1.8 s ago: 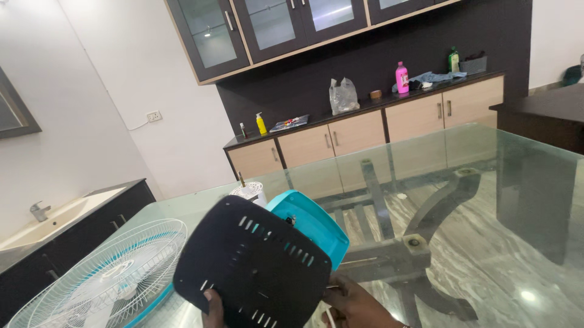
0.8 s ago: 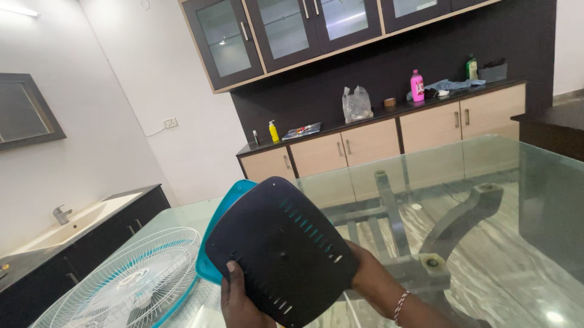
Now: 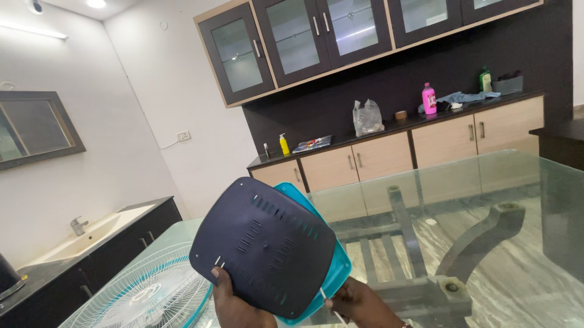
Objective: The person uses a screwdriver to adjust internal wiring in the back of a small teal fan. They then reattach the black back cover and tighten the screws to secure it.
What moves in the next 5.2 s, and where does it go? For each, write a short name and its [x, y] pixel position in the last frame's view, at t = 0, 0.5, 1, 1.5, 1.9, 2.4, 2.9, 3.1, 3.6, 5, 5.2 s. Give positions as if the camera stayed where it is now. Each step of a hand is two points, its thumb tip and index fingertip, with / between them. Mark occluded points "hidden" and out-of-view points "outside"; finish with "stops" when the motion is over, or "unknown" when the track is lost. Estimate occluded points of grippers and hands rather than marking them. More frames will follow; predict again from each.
black vented fan base cover: [265, 247] [280, 261] [283, 258] [301, 259] [305, 256] [306, 252] [305, 256] [314, 258] [327, 270] [312, 278] [311, 280]
teal fan body with white motor: [306, 205] [235, 214] [249, 206] [265, 209] [272, 204] [273, 204] [272, 210] [276, 222] [293, 237] [292, 228] [293, 230]
left hand: [209, 266]/[226, 253] [230, 265]/[239, 262] [243, 267]/[228, 266] [261, 263]/[232, 259] [262, 258]/[238, 252] [260, 257]/[253, 250] [268, 264]/[261, 261] [281, 275]/[269, 273] [295, 288]/[280, 283] [291, 291]/[274, 284] [309, 316]/[284, 295]
right hand: [327, 303]/[326, 285] [321, 310]/[320, 296] [335, 305]/[328, 285] [347, 266]/[356, 248] [350, 262]/[363, 260] [354, 245]/[358, 224] [329, 211]/[332, 199] [317, 200]/[317, 192] [331, 222]/[326, 216] [358, 295]/[356, 274] [355, 293]/[355, 273]

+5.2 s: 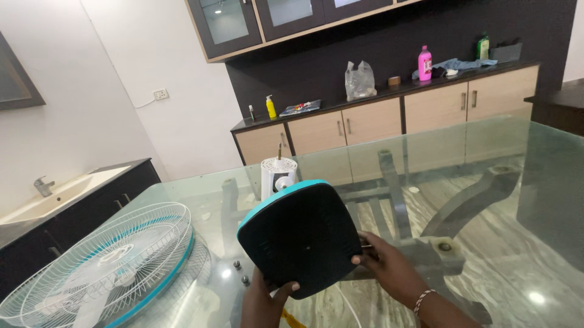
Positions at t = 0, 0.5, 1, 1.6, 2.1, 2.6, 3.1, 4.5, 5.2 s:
black vented fan base cover: [302, 241] [301, 234] [299, 234] [306, 220] [305, 223] [301, 225] [303, 224] [317, 218] [320, 213]
teal fan body with white motor: [283, 190] [281, 185] [274, 191] [271, 183] [271, 185] [267, 188] [271, 186] [262, 191] [262, 189]
black rubber foot with screw: [245, 281] [245, 281] [245, 281] hidden hidden hidden hidden hidden [238, 238]
left hand: [299, 277]/[273, 257] [299, 273]/[272, 259] [298, 282]/[276, 269] [300, 274]/[285, 270] [301, 273]/[285, 270] [301, 277]/[283, 272] [301, 275]/[285, 272] [297, 279]/[277, 265] [301, 278]/[276, 265]
right hand: [348, 255]/[348, 235] [351, 252]/[355, 229] [332, 268]/[327, 254] [237, 284]/[240, 283] [246, 284]/[248, 276] [239, 297]/[238, 290] [225, 300]/[232, 288] [239, 248]/[233, 232] [246, 242]/[242, 214]

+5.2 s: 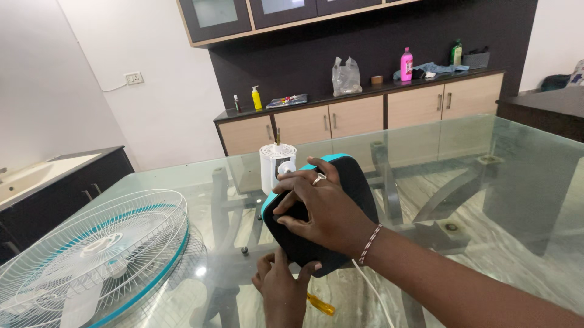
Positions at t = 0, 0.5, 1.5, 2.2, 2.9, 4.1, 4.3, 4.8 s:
black vented fan base cover: [347, 196] [316, 246] [320, 234] [322, 232] [320, 234] [329, 213] [330, 215] [328, 202]
yellow-handled screwdriver: [318, 303] [318, 303] [318, 303] [318, 303] [318, 303] [301, 293] [297, 297] [339, 246]
black rubber foot with screw: [276, 217] [275, 212] [274, 204] [276, 203] [276, 200] [275, 205] [276, 211] [273, 211]
left hand: [321, 264]/[292, 252] [318, 264]/[290, 254] [317, 263]/[288, 249] [292, 233]/[271, 220] [280, 211]/[263, 185] [279, 210]/[274, 194] [280, 211]/[274, 200] [276, 213]/[271, 205]
right hand: [280, 223]/[278, 192] [280, 218]/[282, 190] [277, 213]/[266, 197] [280, 210]/[268, 199] [284, 203]/[269, 197] [294, 297]/[292, 277] [293, 309]/[305, 293] [325, 253]/[330, 234]

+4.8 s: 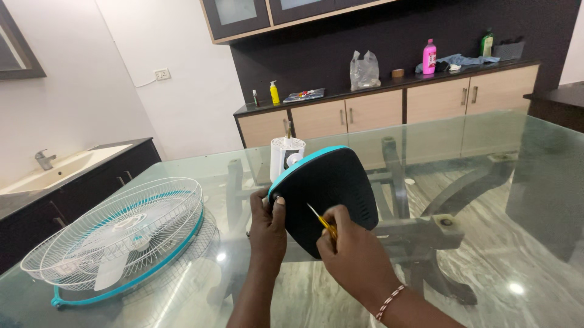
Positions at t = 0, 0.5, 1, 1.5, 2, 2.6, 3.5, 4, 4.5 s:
black vented fan base cover: [328, 190] [329, 186] [330, 186] [341, 182] [343, 173] [352, 175] [355, 172] [342, 222] [338, 220]
teal fan body with white motor: [295, 163] [293, 162] [293, 162] [298, 162] [300, 162] [301, 158] [304, 155] stops
yellow-handled screwdriver: [325, 224] [296, 213] [288, 204] [302, 205] [311, 197] [312, 193] [320, 183] [325, 173] [341, 187]
black rubber foot with screw: [277, 196] [274, 197] [277, 195] [287, 189] [292, 185] [295, 180] [305, 173] [312, 167] [315, 163]
left hand: [280, 198]/[276, 191] [277, 201]/[271, 190] [281, 199]/[275, 187] [287, 194]/[281, 183] [293, 189]/[286, 179] [298, 184]/[289, 175] [306, 177]/[297, 168] [312, 171]/[303, 162] [316, 169]/[306, 159]
right hand: [320, 234]/[326, 218] [295, 223]/[297, 213] [294, 222]/[302, 216] [302, 204]/[301, 208] [308, 200]/[316, 200] [305, 195]/[316, 191] [313, 185]/[322, 186] [323, 177]/[325, 190] [322, 170]/[322, 174]

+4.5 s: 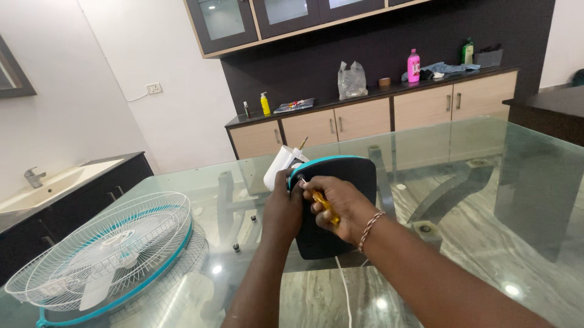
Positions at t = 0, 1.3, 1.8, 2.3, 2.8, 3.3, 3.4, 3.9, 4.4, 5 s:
black vented fan base cover: [324, 232] [329, 228] [333, 218] [335, 215] [322, 219] [320, 218] [320, 217] [325, 217] stops
teal fan body with white motor: [292, 167] [296, 161] [311, 156] [321, 152] [321, 152] [320, 151] [317, 148] [290, 162] [287, 163] [285, 165]
yellow-handled screwdriver: [322, 201] [317, 176] [332, 189] [330, 164] [330, 164] [330, 164] [330, 164] [337, 162] [337, 167] [337, 169]
black rubber foot with screw: [300, 177] [309, 171] [313, 167] [322, 158] [323, 159] [323, 159] [323, 161] [333, 159] stops
left hand: [301, 182]/[291, 172] [310, 176]/[300, 167] [310, 173]/[303, 159] [322, 165]/[316, 155] [321, 165]/[328, 153] [321, 164]/[327, 150] [320, 165]/[325, 150] [329, 167]/[334, 147] stops
right hand: [306, 184]/[307, 187] [319, 178]/[324, 181] [318, 171]/[318, 180] [330, 166]/[334, 173] [336, 166]/[335, 167] [336, 179]/[336, 169] [340, 180]/[334, 169] [343, 173]/[348, 175] [340, 169]/[337, 170] [339, 169]/[343, 169]

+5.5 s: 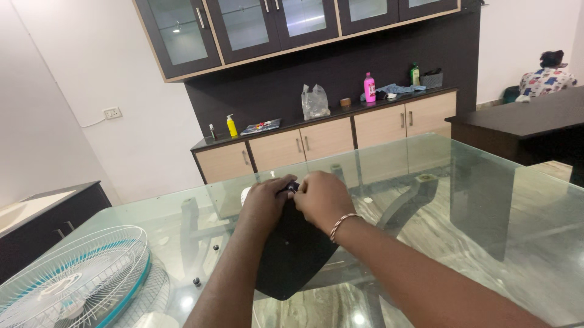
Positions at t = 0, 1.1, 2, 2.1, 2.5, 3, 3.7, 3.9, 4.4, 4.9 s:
black vented fan base cover: [288, 243] [291, 243] [282, 245] [280, 246] [282, 245] [282, 247] [346, 257] [344, 256] [297, 241] [280, 252]
teal fan body with white motor: [246, 194] [246, 195] [291, 185] [290, 186] [296, 190] [299, 194] [293, 204] [290, 206] [288, 188] [277, 189]
yellow-handled screwdriver: [295, 190] [309, 208] [364, 247] [372, 251] [379, 248] [379, 245] [372, 250] [372, 249] [374, 245] [375, 242]
black rubber foot with screw: [291, 186] [293, 188] [272, 190] [269, 193] [274, 198] stops
left hand: [288, 194]/[294, 176] [287, 195]/[293, 176] [273, 201]/[277, 181] [272, 205]/[276, 183] [274, 210]/[279, 191] [279, 208]/[277, 192] [345, 227]/[347, 209] [341, 230]/[344, 209] [291, 206]/[282, 184] [236, 257]/[221, 238]
right hand: [296, 191]/[302, 197] [297, 192]/[295, 199] [357, 248]/[363, 253] [365, 247]/[371, 257] [371, 251]/[372, 255] [371, 248]/[375, 254] [364, 255]/[366, 261] [364, 253]/[365, 257] [366, 251]/[368, 256] [367, 245]/[372, 251]

